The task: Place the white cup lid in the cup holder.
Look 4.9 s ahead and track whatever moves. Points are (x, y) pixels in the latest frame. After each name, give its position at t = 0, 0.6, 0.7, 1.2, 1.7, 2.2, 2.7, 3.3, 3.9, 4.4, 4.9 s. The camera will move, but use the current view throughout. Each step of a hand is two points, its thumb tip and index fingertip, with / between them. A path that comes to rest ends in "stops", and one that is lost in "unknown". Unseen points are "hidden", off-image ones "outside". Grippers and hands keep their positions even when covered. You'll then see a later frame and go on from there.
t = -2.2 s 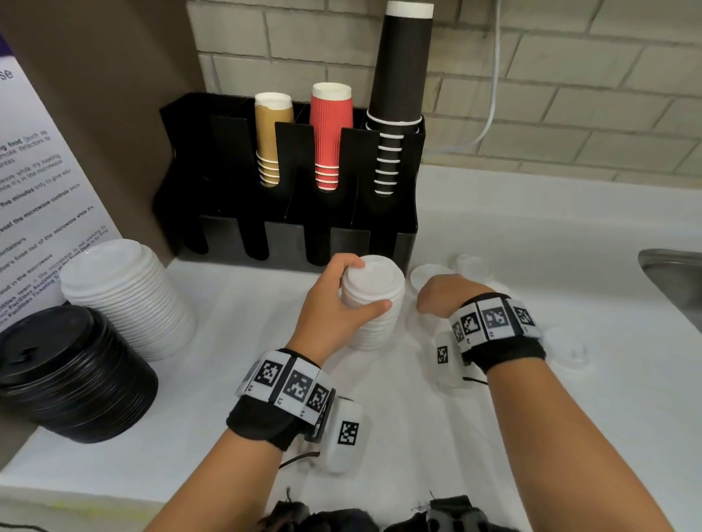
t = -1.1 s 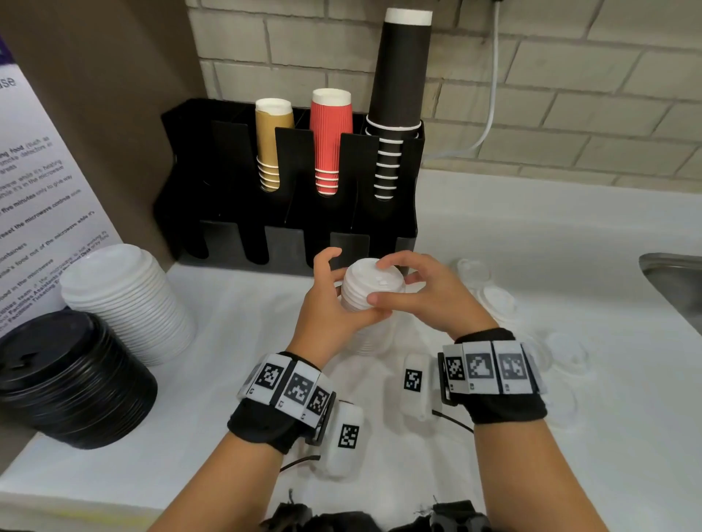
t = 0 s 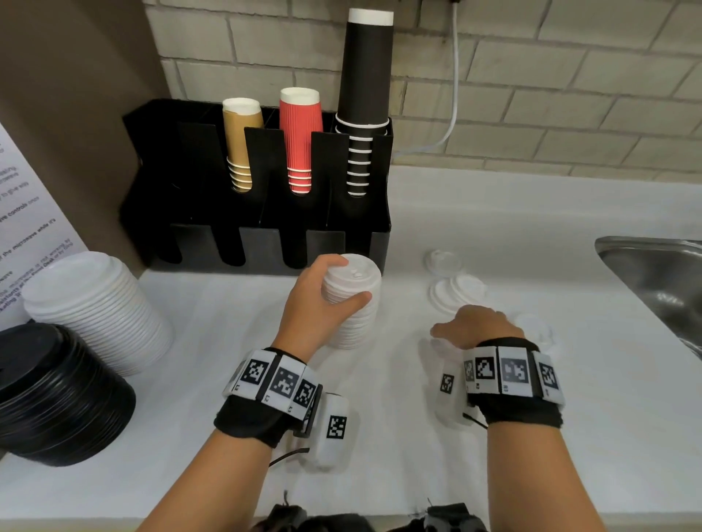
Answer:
small white cup lid: (444, 288) (368, 229) (353, 249) (350, 267) (348, 269) (351, 267) (351, 267) hidden hidden hidden hidden
small white cup lid: (444, 296) (444, 296) (444, 296) (444, 296) (444, 296) (428, 302) (417, 305) (361, 251) (353, 261) stops
small white cup lid: (525, 375) (525, 375) (525, 375) (525, 375) (525, 375) (525, 375) (525, 375) (525, 375) (525, 375) (482, 338) (441, 301)
left hand: (365, 294)/(347, 263) (367, 299)/(330, 248) (367, 300)/(320, 244) (368, 299)/(321, 243) (365, 302)/(337, 258) (365, 299)/(341, 265) (368, 293)/(343, 266) (372, 294)/(324, 237) (370, 294)/(346, 261) stops
right hand: (436, 332)/(457, 337) (395, 241)/(398, 201) (381, 262)/(366, 225) (340, 281)/(357, 271) (347, 277)/(356, 264) (419, 303)/(445, 292) (413, 312)/(418, 292) (356, 265)/(343, 246) (349, 273)/(351, 250) (492, 371)/(515, 349) (426, 303)/(439, 276)

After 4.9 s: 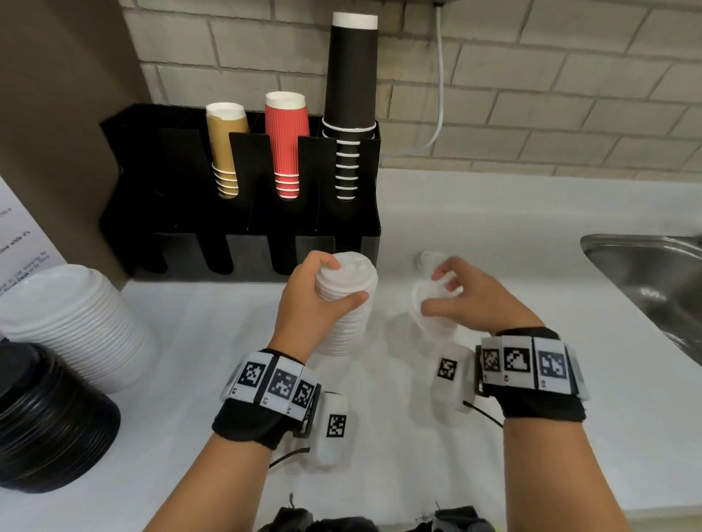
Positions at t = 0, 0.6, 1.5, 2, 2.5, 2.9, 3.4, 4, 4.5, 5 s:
small white cup lid: (433, 306) (339, 271) (348, 271) (348, 271) hidden hidden hidden hidden hidden hidden
small white cup lid: (522, 331) (522, 331) (492, 302) (480, 290) (350, 258) (344, 265) (348, 260) (348, 260) hidden hidden
small white cup lid: (463, 286) (463, 286) (463, 286) (463, 286) hidden hidden hidden (437, 269) (361, 246) (348, 261)
left hand: (364, 293)/(340, 269) (365, 298)/(307, 239) (367, 293)/(350, 270) (366, 294)/(350, 271) (367, 293)/(311, 238) (369, 295)/(321, 241) (353, 289)/(334, 248) (362, 285)/(348, 253) (372, 287)/(320, 230) (373, 286)/(331, 233)
right hand: (418, 307)/(430, 280) (324, 280)/(316, 253) (501, 333)/(509, 316) (473, 307)/(479, 282) (346, 263)/(335, 237) (340, 278)/(323, 241) (437, 279)/(453, 259) (429, 256)/(440, 249) (361, 252)/(355, 232) (345, 272)/(335, 242)

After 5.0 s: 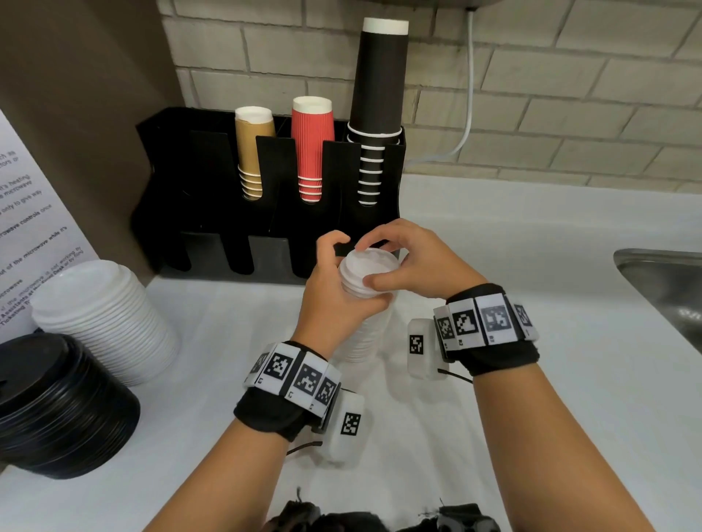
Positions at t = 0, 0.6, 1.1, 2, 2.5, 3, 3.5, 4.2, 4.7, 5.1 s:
stack of small white lids: (366, 309) (366, 309) (366, 309) (366, 309) (359, 299) (373, 275) (358, 267) (272, 272) stops
small white cup lid: hidden hidden (454, 281) (372, 263) (364, 249) (379, 236) (374, 230) hidden hidden hidden
bunch of small white lids: hidden hidden hidden hidden hidden hidden hidden (314, 205) (199, 224) (192, 219)
left hand: (392, 294)/(352, 239) (390, 293)/(372, 265) (390, 293)/(368, 266) (392, 292)/(335, 235) (341, 246)/(352, 250) (355, 245)/(365, 254) (318, 245)/(324, 250) (267, 240)/(274, 235) (228, 223)/(263, 212) (220, 222)/(252, 212)
right hand: (365, 279)/(356, 248) (436, 279)/(450, 248) (447, 271)/(452, 260) (366, 274)/(355, 250) (366, 259)/(358, 241) (377, 250)/(382, 237) (371, 245)/(380, 215) (337, 233)/(335, 188) (236, 252)/(228, 196) (229, 252)/(223, 196)

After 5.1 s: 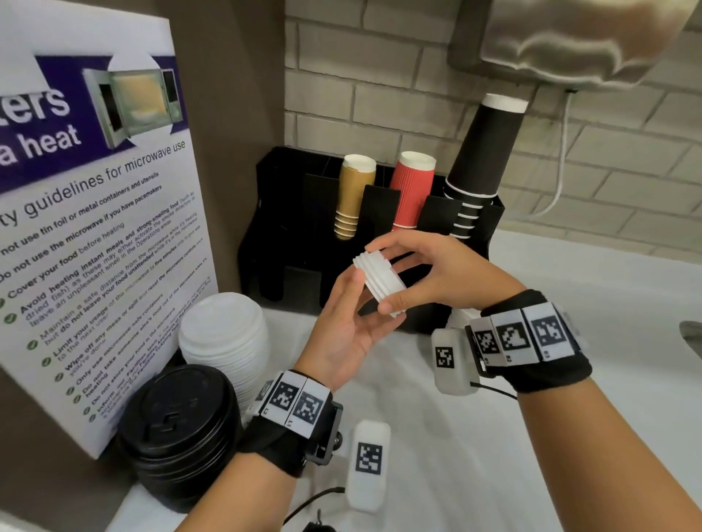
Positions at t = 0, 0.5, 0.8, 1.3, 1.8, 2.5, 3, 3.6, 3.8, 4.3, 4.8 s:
bunch of small white lids: (381, 282) (369, 262) (336, 235) (335, 261) (335, 288) (335, 288) (335, 288) (335, 288) (335, 288) hidden hidden
bunch of small white lids: hidden hidden hidden hidden hidden (482, 307) (401, 285) (397, 295) (398, 294) (361, 229) (326, 283)
left hand: (363, 273)/(375, 262) (343, 263)/(357, 257) (324, 291)/(330, 291) (314, 300)/(327, 303) (314, 290)/(326, 293) (344, 288)/(354, 291) (405, 307)/(373, 253) (398, 320)/(382, 261) (401, 320)/(381, 259) (338, 271)/(318, 250) (281, 277)/(288, 263)
right hand: (378, 307)/(366, 248) (366, 287)/(354, 238) (333, 264)/(335, 214) (329, 291)/(327, 277) (404, 236)/(409, 238) (462, 320)/(489, 302) (387, 289)/(394, 254) (400, 311)/(389, 260) (392, 309)/(388, 260) (353, 241)/(356, 201) (330, 296)/(324, 255)

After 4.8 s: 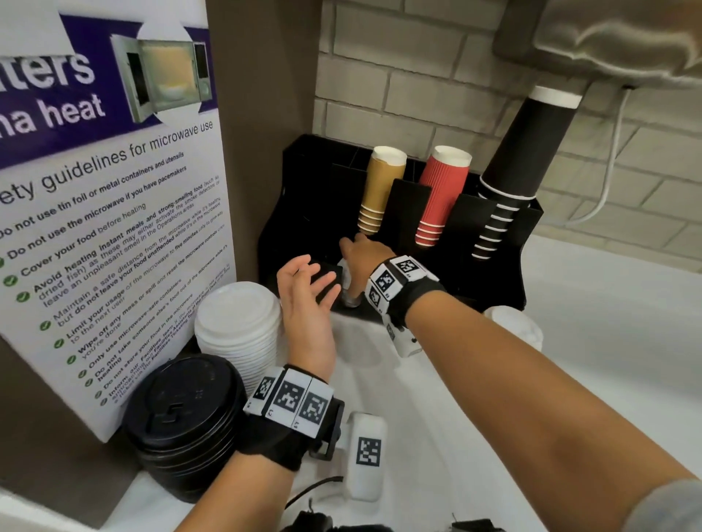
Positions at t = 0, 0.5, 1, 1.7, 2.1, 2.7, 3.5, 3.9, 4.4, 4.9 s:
bunch of small white lids: hidden hidden (511, 316) (511, 292) (421, 283) (413, 290) (349, 279) (362, 276) stops
left hand: (302, 270)/(309, 256) (304, 267)/(313, 254) (335, 273)/(345, 263) (404, 292)/(402, 271) (430, 317)/(401, 248) (424, 321)/(396, 249) (337, 286)/(324, 264) (338, 286)/(331, 266) (364, 296)/(358, 276) (365, 295)/(363, 276)
right hand: (350, 293)/(345, 249) (347, 292)/(347, 265) (486, 317)/(509, 305) (489, 305)/(515, 289) (407, 286)/(417, 277) (399, 307)/(404, 261) (348, 295)/(344, 259) (395, 268)/(403, 255) (473, 341)/(494, 323) (479, 342)/(501, 315)

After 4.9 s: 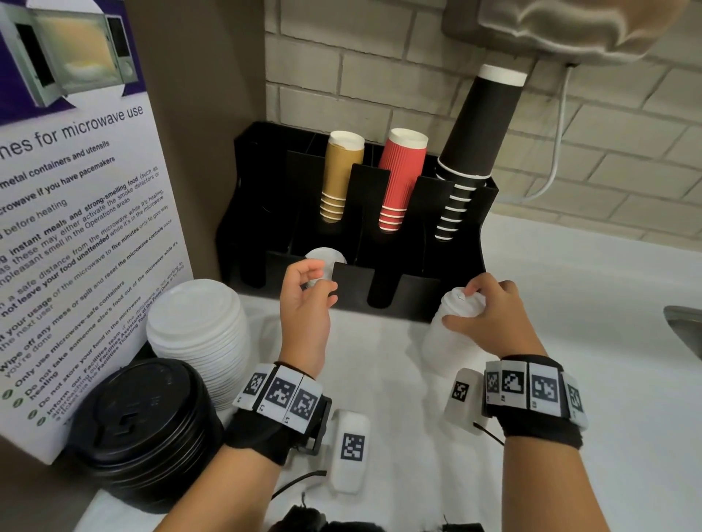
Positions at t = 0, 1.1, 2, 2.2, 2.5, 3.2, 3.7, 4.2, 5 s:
bunch of small white lids: (463, 304) (390, 288) (392, 290) (388, 285) (374, 259) (313, 261) (324, 255) stops
bunch of small white lids: hidden hidden hidden hidden hidden hidden hidden (455, 321) (388, 287)
left hand: (330, 283)/(325, 264) (399, 307)/(374, 244) (400, 315)/(381, 253) (400, 315)/(377, 251) (385, 285)/(339, 229) (265, 262)/(277, 247) (274, 262)/(287, 247) (311, 269)/(324, 262) (401, 312)/(368, 241)
right hand: (444, 320)/(464, 293) (389, 281)/(379, 250) (393, 296)/(388, 256) (383, 304)/(383, 256) (366, 274)/(371, 231) (323, 285)/(313, 243) (333, 252)/(343, 218) (437, 328)/(464, 309) (383, 287)/(393, 246)

